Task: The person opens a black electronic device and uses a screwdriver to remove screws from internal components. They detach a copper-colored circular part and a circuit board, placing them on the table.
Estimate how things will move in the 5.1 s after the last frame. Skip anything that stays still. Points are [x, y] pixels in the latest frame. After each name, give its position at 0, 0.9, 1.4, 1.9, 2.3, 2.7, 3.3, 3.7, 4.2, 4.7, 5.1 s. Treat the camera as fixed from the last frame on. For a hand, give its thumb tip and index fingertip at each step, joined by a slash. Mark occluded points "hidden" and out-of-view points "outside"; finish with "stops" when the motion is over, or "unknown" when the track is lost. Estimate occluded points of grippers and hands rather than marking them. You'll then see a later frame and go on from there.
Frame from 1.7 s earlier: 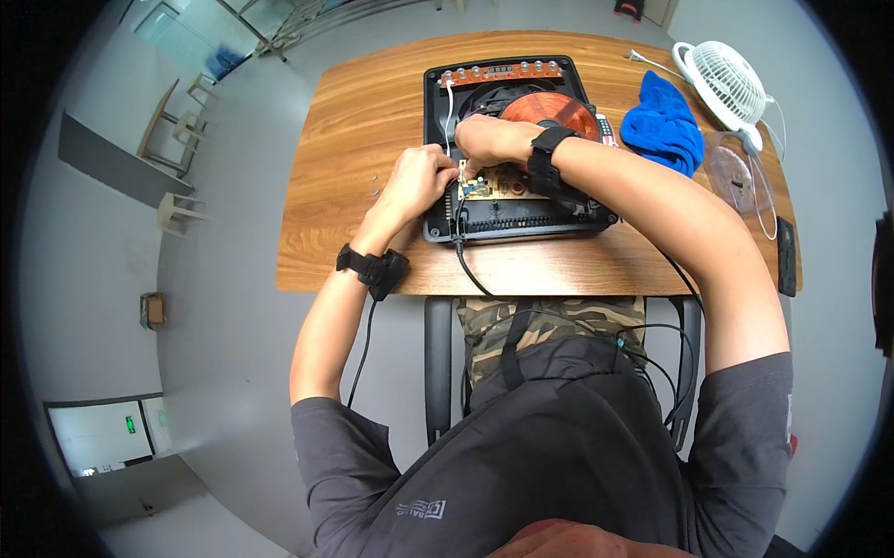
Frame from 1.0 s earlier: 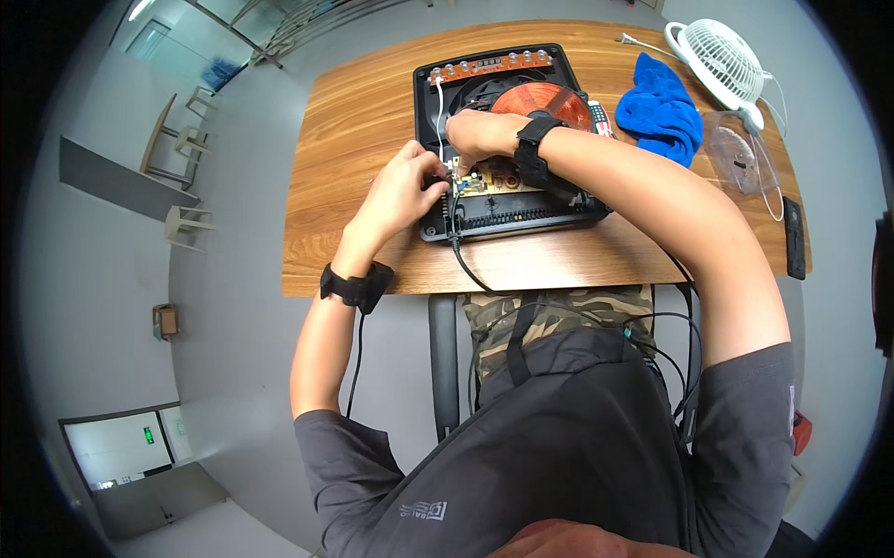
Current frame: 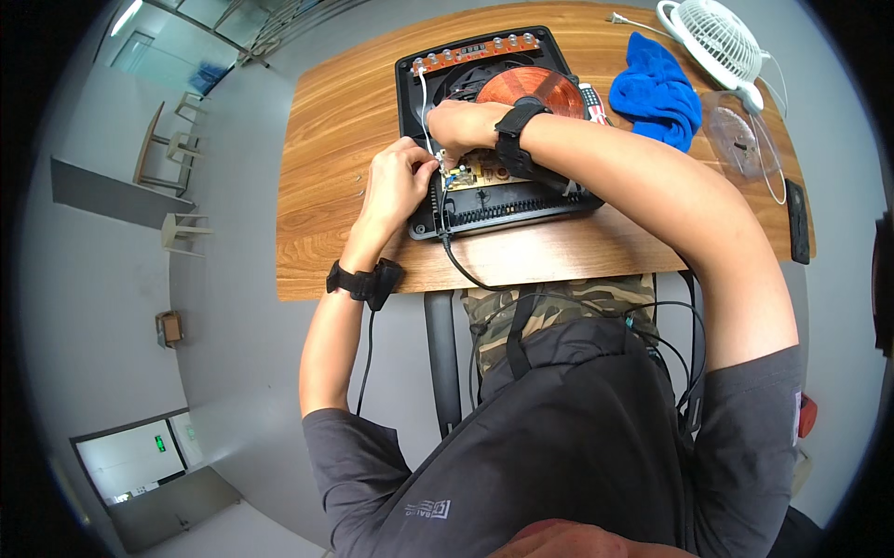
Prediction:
round copper induction coil: [531, 91] [531, 91] [524, 111] [527, 111] [531, 94] [517, 95] [514, 104] [517, 107] [518, 111] [504, 122] [505, 124]
yellow circuit board with power cord: [483, 172] [482, 169] [489, 165] [490, 166] [491, 164] [493, 166] [500, 173] [501, 174] [491, 178] [481, 185] [481, 185]
left hand: [433, 164]/[430, 161] [432, 183]/[422, 174] [463, 186]/[441, 181] [462, 181]/[450, 181] [454, 177]/[447, 182] [457, 175]/[450, 178] [463, 176]/[456, 184] [463, 178]/[454, 183] [438, 232]/[437, 176] [445, 244]/[453, 207] [443, 241]/[451, 208]
right hand: [451, 172]/[451, 144] [471, 131]/[468, 107] [522, 91]/[532, 69] [524, 59]/[534, 70] [540, 40]/[538, 62] [525, 34]/[524, 60] [520, 42]/[521, 67] [523, 48]/[523, 73] [525, 51]/[525, 75] [507, 60]/[508, 84] [509, 63]/[513, 87]

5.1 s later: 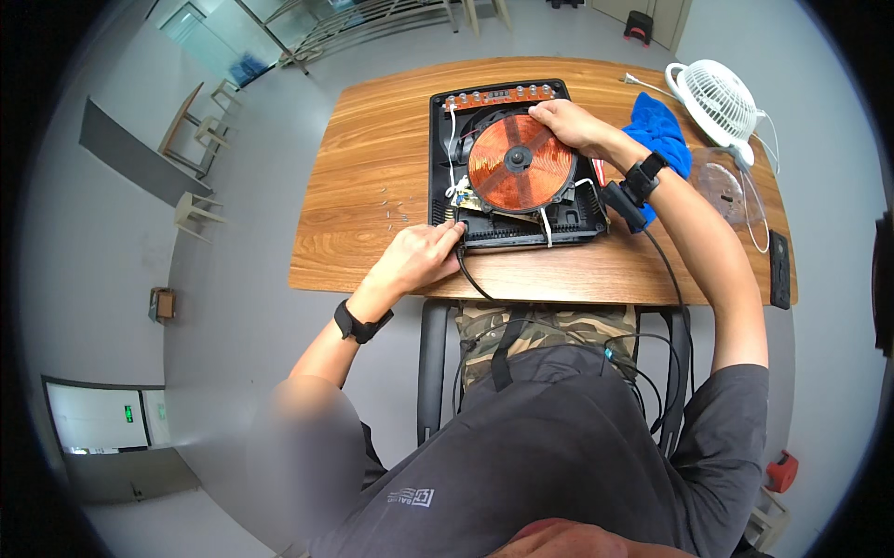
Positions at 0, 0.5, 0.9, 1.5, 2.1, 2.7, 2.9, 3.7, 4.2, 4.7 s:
round copper induction coil: [518, 162] [513, 165] [523, 161] [528, 160] [519, 151] [365, 159] [365, 167] [367, 193] [358, 197] [356, 199]
yellow circuit board with power cord: [492, 209] [492, 209] [499, 211] [506, 212] [487, 207] [336, 224] [340, 232] [348, 252] stops
left hand: [450, 255]/[461, 226] [457, 251]/[467, 224] [455, 210]/[453, 193] [486, 229]/[501, 178] [480, 220]/[483, 169] [333, 250]/[325, 207] [334, 259]/[330, 217] [336, 278]/[337, 234] [328, 277]/[332, 234] [326, 278]/[330, 236]
right hand: [529, 110]/[530, 132] [523, 111]/[523, 132] [532, 109]/[528, 130] [538, 108]/[534, 130] [529, 91]/[519, 112] [374, 113]/[375, 132] [376, 124]/[377, 143] [375, 156]/[388, 162] [372, 172]/[379, 175] [367, 179]/[377, 179]

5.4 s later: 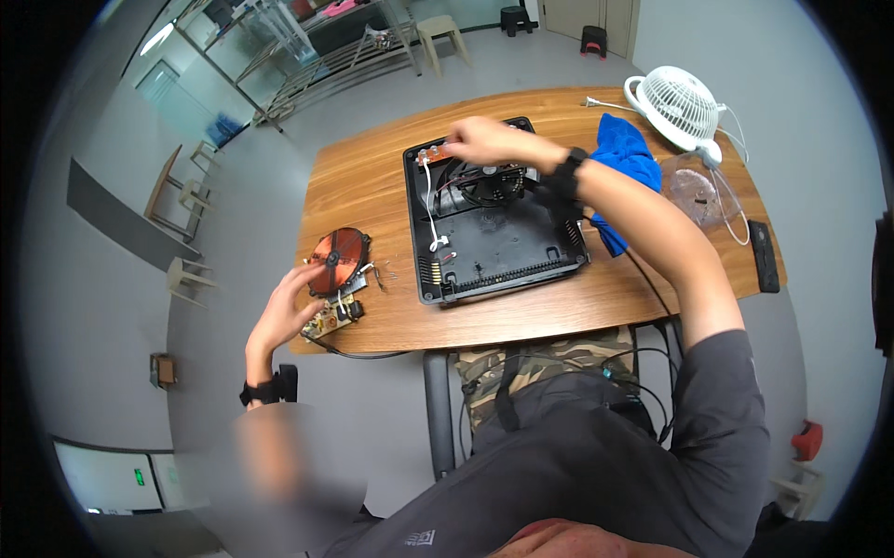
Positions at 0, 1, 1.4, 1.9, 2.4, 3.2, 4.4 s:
red-handled screwdriver: hidden [565, 193] [572, 93] [513, 105] [511, 112] stops
left hand: [322, 305]/[324, 267] [486, 180]/[487, 163] stops
right hand: [447, 153]/[457, 153] [554, 177]/[576, 185] [560, 74]/[575, 68] [505, 90]/[520, 77] [498, 99]/[521, 88] [497, 98]/[513, 95] [497, 104]/[505, 85]

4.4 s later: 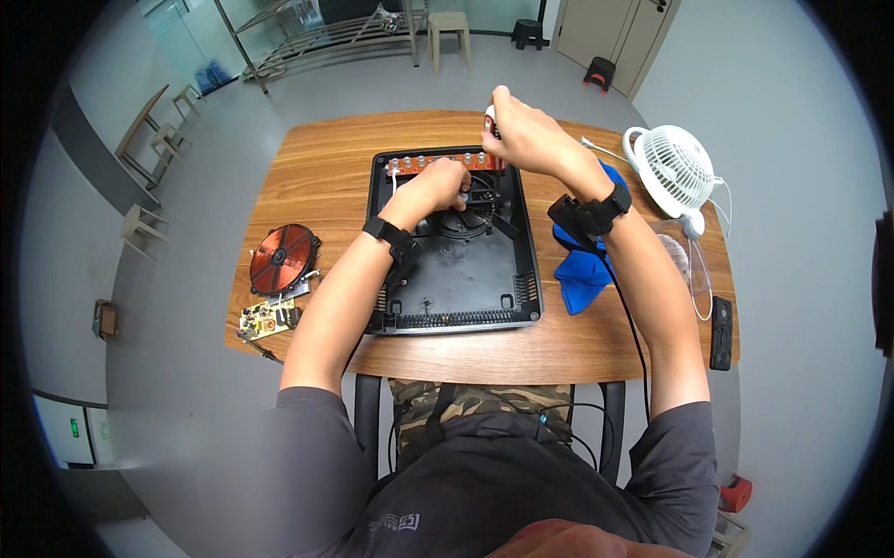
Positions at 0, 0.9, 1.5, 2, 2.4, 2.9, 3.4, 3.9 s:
right hand: [486, 131]/[500, 112] [490, 119]/[499, 115] [500, 126]/[500, 111] [496, 115]/[523, 114] [494, 124]/[510, 111] [497, 120]/[519, 107] [486, 113]/[512, 115] [493, 118]/[510, 123]

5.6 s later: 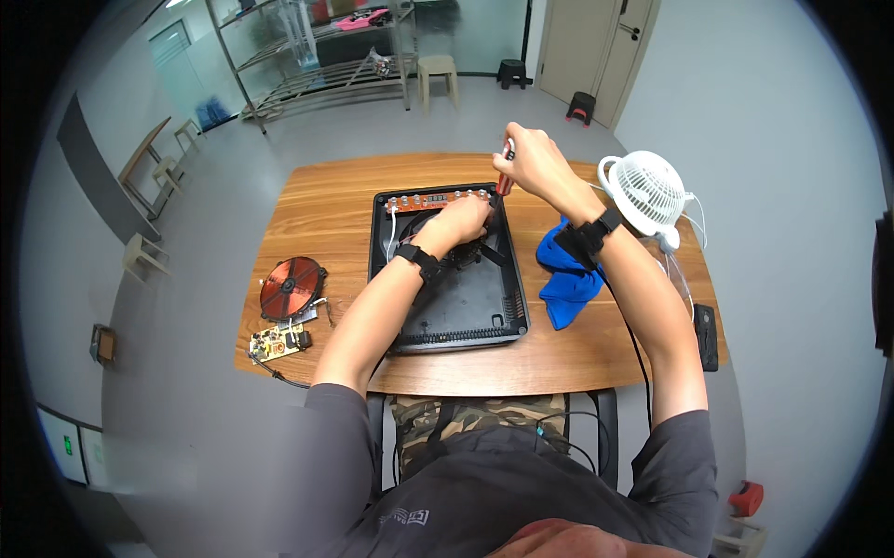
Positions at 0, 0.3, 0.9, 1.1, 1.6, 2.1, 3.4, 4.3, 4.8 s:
red-handled screwdriver: [506, 174] [517, 176] [520, 176] [512, 174] [425, 190] [423, 192] [425, 182] [410, 188] [418, 197]
left hand: [480, 232]/[482, 223] [493, 229]/[498, 220] [474, 207]/[474, 205] [398, 224]/[396, 222] [350, 287]/[349, 281] [395, 225]/[396, 209] [423, 196]/[422, 188] [425, 202]/[418, 191] [425, 196]/[424, 187]
right hand: [497, 154]/[512, 147] [508, 156]/[524, 148] [512, 153]/[530, 143] [504, 154]/[524, 145] [413, 173]/[430, 159] [409, 176]/[427, 162] [409, 165]/[426, 158] [396, 168]/[408, 159] [404, 164]/[424, 154]

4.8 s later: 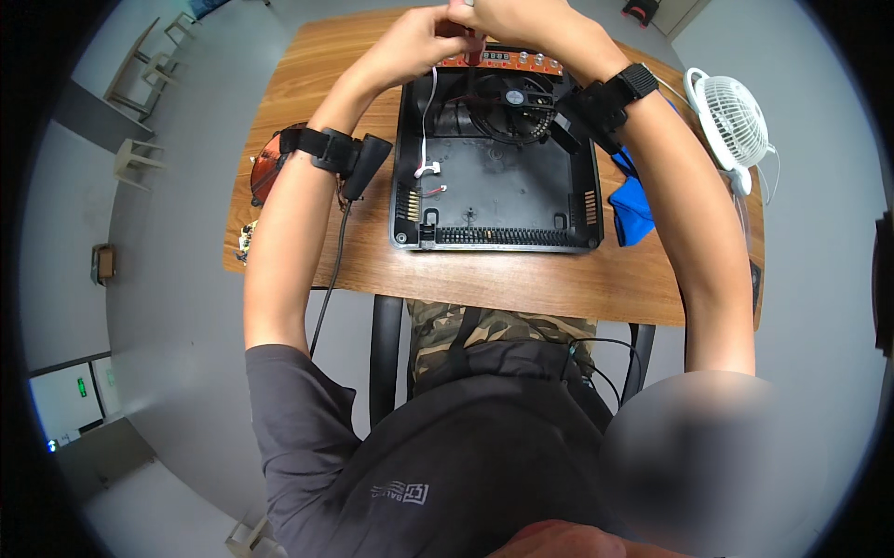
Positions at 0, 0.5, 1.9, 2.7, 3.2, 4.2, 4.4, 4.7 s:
red-handled screwdriver: [474, 49] [459, 35] [453, 46] [445, 41] [438, 42] [444, 39] stops
left hand: [485, 48]/[483, 37] [498, 38]/[478, 17] [479, 61]/[457, 40] [473, 57]/[458, 45] [464, 58]/[454, 43] [469, 62]/[457, 51] [476, 60]/[456, 52] [480, 67]/[456, 52]
right hand: [459, 3]/outside [465, 9]/[490, 8] [445, 7]/[469, 17] [442, 7]/[461, 4] [437, 11]/outside [440, 24]/[455, 2] [440, 24]/[460, 2] [447, 23]/[470, 8]

